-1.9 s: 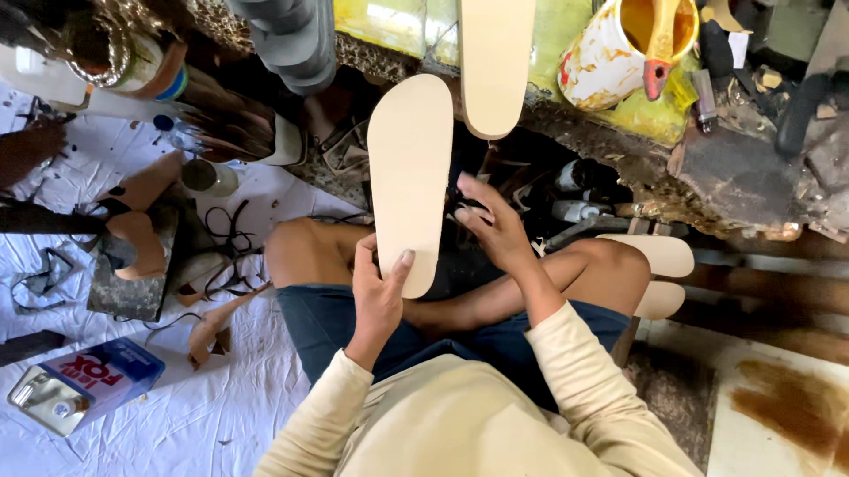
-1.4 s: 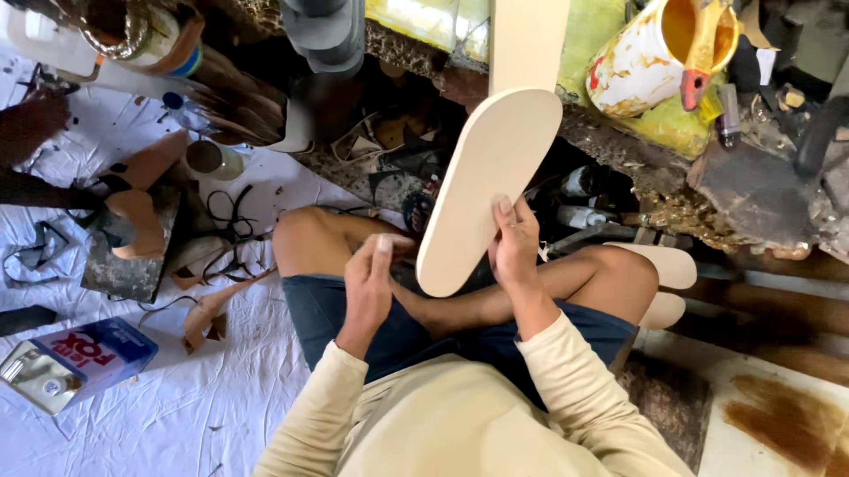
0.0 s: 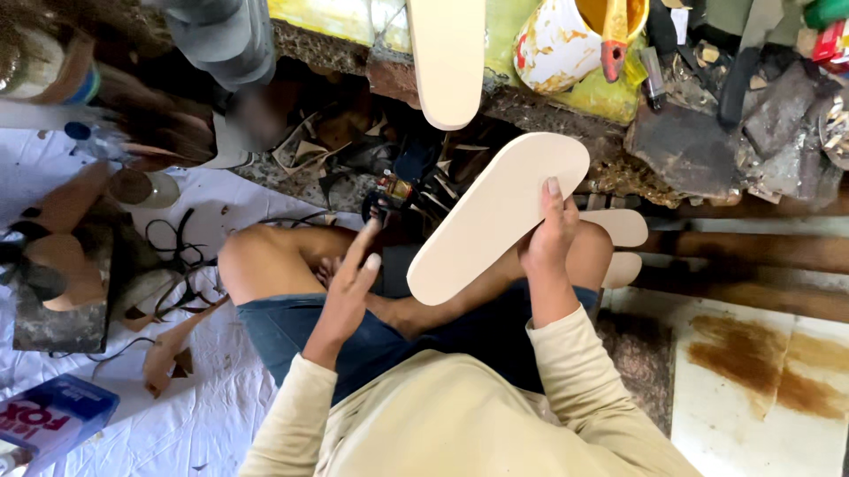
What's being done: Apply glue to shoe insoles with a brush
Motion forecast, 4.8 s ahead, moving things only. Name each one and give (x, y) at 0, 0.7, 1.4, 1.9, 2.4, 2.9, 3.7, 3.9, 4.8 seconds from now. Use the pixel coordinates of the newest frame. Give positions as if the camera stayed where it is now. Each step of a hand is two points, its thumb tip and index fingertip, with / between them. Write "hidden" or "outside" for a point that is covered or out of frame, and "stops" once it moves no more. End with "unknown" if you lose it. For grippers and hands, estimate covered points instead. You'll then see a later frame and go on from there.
cream shoe insole: (497, 216) (453, 241) (427, 246) (432, 223) (395, 222) (397, 208) (404, 207) (395, 198) (394, 203)
red-tipped glue brush: (614, 33) (614, 33) (612, 21) outside outside outside (514, 138) (491, 165) (485, 197)
left hand: (378, 259)/(373, 222) (413, 263)/(407, 218) (396, 269)/(394, 236) (399, 259)/(393, 220) (374, 261)/(363, 205) (381, 231)/(379, 192) (386, 233)/(375, 189) (381, 224)/(369, 183) (378, 231)/(368, 184)
right hand: (554, 178)/(545, 173) (519, 181)/(520, 173) outside outside outside outside (479, 160)/(483, 140) (458, 179)/(463, 159) (464, 191)/(475, 174)

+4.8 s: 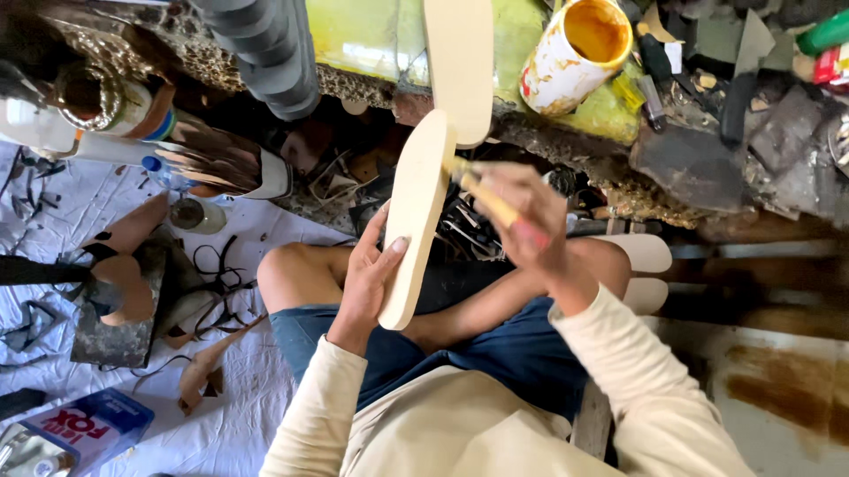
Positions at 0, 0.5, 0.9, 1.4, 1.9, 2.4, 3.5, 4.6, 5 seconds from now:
cream shoe insole: (417, 217) (402, 193) (416, 194) (415, 181) (418, 184) (399, 200) (396, 209) (464, 245) (465, 258)
red-tipped glue brush: (494, 203) (659, 72) (616, 120) (571, 169) (511, 154) (536, 293) (515, 199) (531, 209) (636, 188)
left hand: (401, 240)/(393, 203) (393, 234)/(381, 193) (412, 243)/(402, 205) (400, 225)/(398, 191) (404, 229)/(400, 197) (393, 239)/(384, 222) (396, 229)/(382, 228) (446, 299)/(439, 271) (461, 268)/(457, 239)
right hand: (476, 199)/(484, 182) (628, 72)/(638, 58) unknown

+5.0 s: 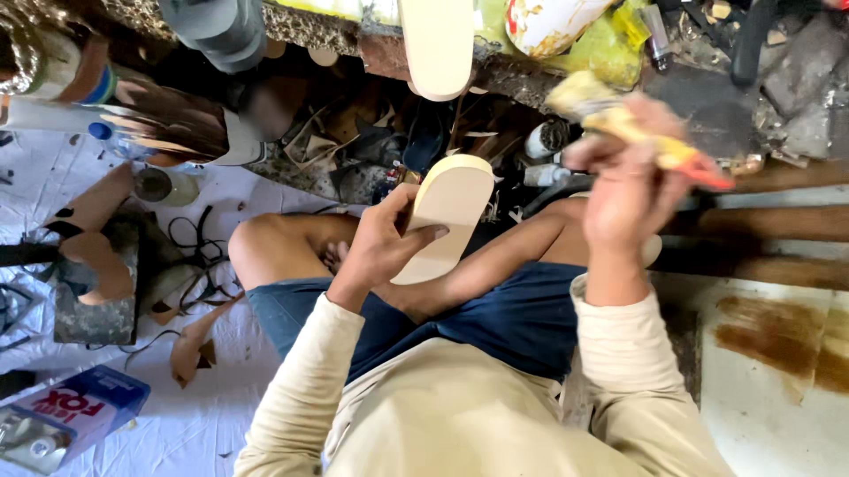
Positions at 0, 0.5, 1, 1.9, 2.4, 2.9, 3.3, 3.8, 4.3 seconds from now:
cream shoe insole: (444, 219) (431, 218) (436, 219) (425, 211) (430, 218) (416, 215) (393, 209) (407, 227) (378, 193)
red-tipped glue brush: (634, 131) (550, 152) (560, 117) (538, 118) (531, 80) (516, 112) (516, 269) (469, 62) (550, 225)
left hand: (441, 229)/(435, 197) (429, 230)/(419, 203) (433, 231)/(423, 204) (421, 201)/(410, 175) (424, 202)/(417, 165) (408, 188)/(403, 165) (381, 181)/(379, 162) (395, 207)/(399, 175) (362, 165)/(358, 154)
right hand: (647, 142)/(635, 112) (551, 138)/(528, 159) (548, 112)/(526, 126) (535, 101)/(517, 121) (532, 62)/(506, 88) (518, 102)/(492, 106) (499, 263)/(492, 257) (461, 66)/(455, 71) (523, 225)/(520, 214)

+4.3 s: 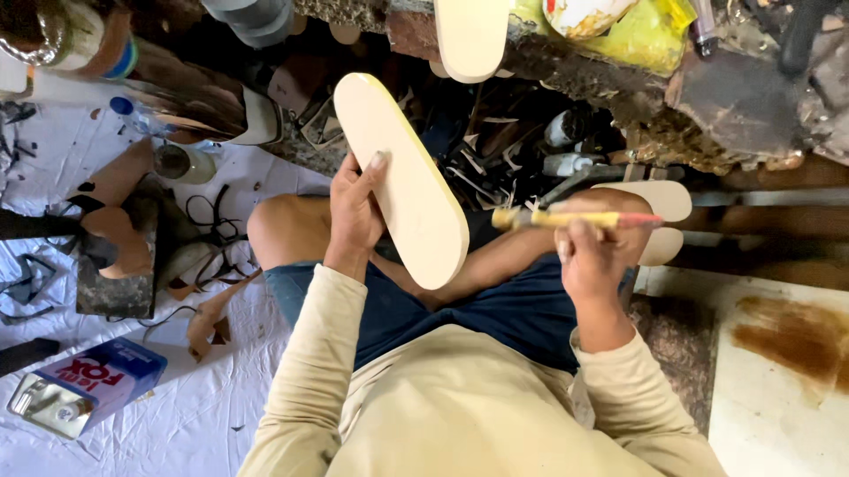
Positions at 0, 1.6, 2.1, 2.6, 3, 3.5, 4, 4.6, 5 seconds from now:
cream shoe insole: (401, 180) (397, 184) (400, 172) (397, 173) (396, 180) (382, 168) (374, 165) (353, 168) (385, 160)
red-tipped glue brush: (577, 219) hidden (483, 127) (478, 125) (474, 246) (474, 242) (508, 174) (482, 223) (524, 121)
left hand: (386, 152)/(381, 140) (383, 216)/(392, 200) (383, 221)/(390, 193) (383, 225)/(390, 198) (390, 219)/(394, 204) (383, 196)/(387, 192) (389, 182)/(385, 182) (389, 174)/(380, 176) (412, 198)/(400, 185)

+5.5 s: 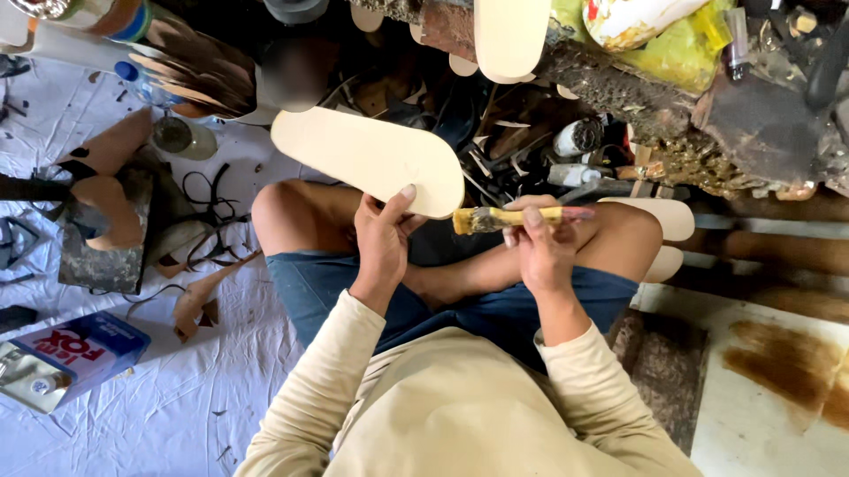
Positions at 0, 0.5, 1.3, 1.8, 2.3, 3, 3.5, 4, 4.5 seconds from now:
cream shoe insole: (371, 160) (424, 173) (488, 211) (453, 181) (483, 177) (788, 214) (668, 312) (635, 309) (640, 309)
red-tipped glue brush: (523, 217) (533, 177) (616, 170) (499, 313) outside hidden hidden hidden hidden
left hand: (411, 188)/(397, 180) (459, 244)/(451, 225) (443, 235)/(437, 214) (427, 214)/(417, 202) (453, 219)/(425, 203) (445, 196)/(448, 172) (405, 208)/(409, 200) (407, 220)/(410, 212) (407, 223)/(411, 215)
right hand: (535, 206)/(526, 206) (496, 197)/(526, 162) (629, 168)/(611, 144) (494, 307)/(485, 299) (626, 24)/(704, 23) (630, 256)/(658, 243) (604, 308)/(605, 304) (583, 310)/(571, 308) (595, 316)/(585, 327)

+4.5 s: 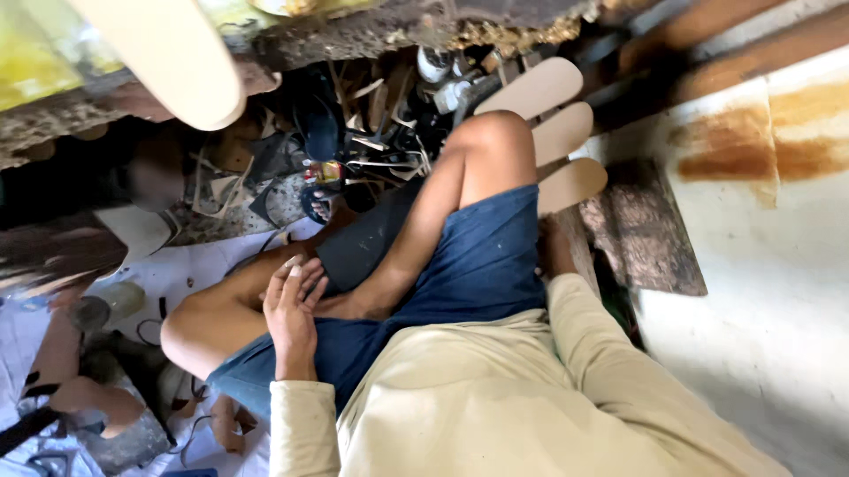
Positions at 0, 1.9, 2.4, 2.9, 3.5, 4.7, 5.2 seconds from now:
cream shoe insole: (166, 53) (267, 249) (275, 247) (275, 233) (276, 236) (277, 246) (250, 191)
red-tipped glue brush: hidden hidden outside outside (341, 224) (277, 33) (357, 316)
left hand: (297, 269)/(299, 257) (263, 269)/(244, 241) (269, 269)/(236, 231) (265, 258)/(236, 222) (266, 259)/(245, 219) (265, 278)/(235, 224) (238, 237)/(201, 189)
right hand: (545, 213)/(543, 228) outside outside outside (308, 219)/(298, 192) (249, 70)/(256, 50) (315, 330)/(308, 317)

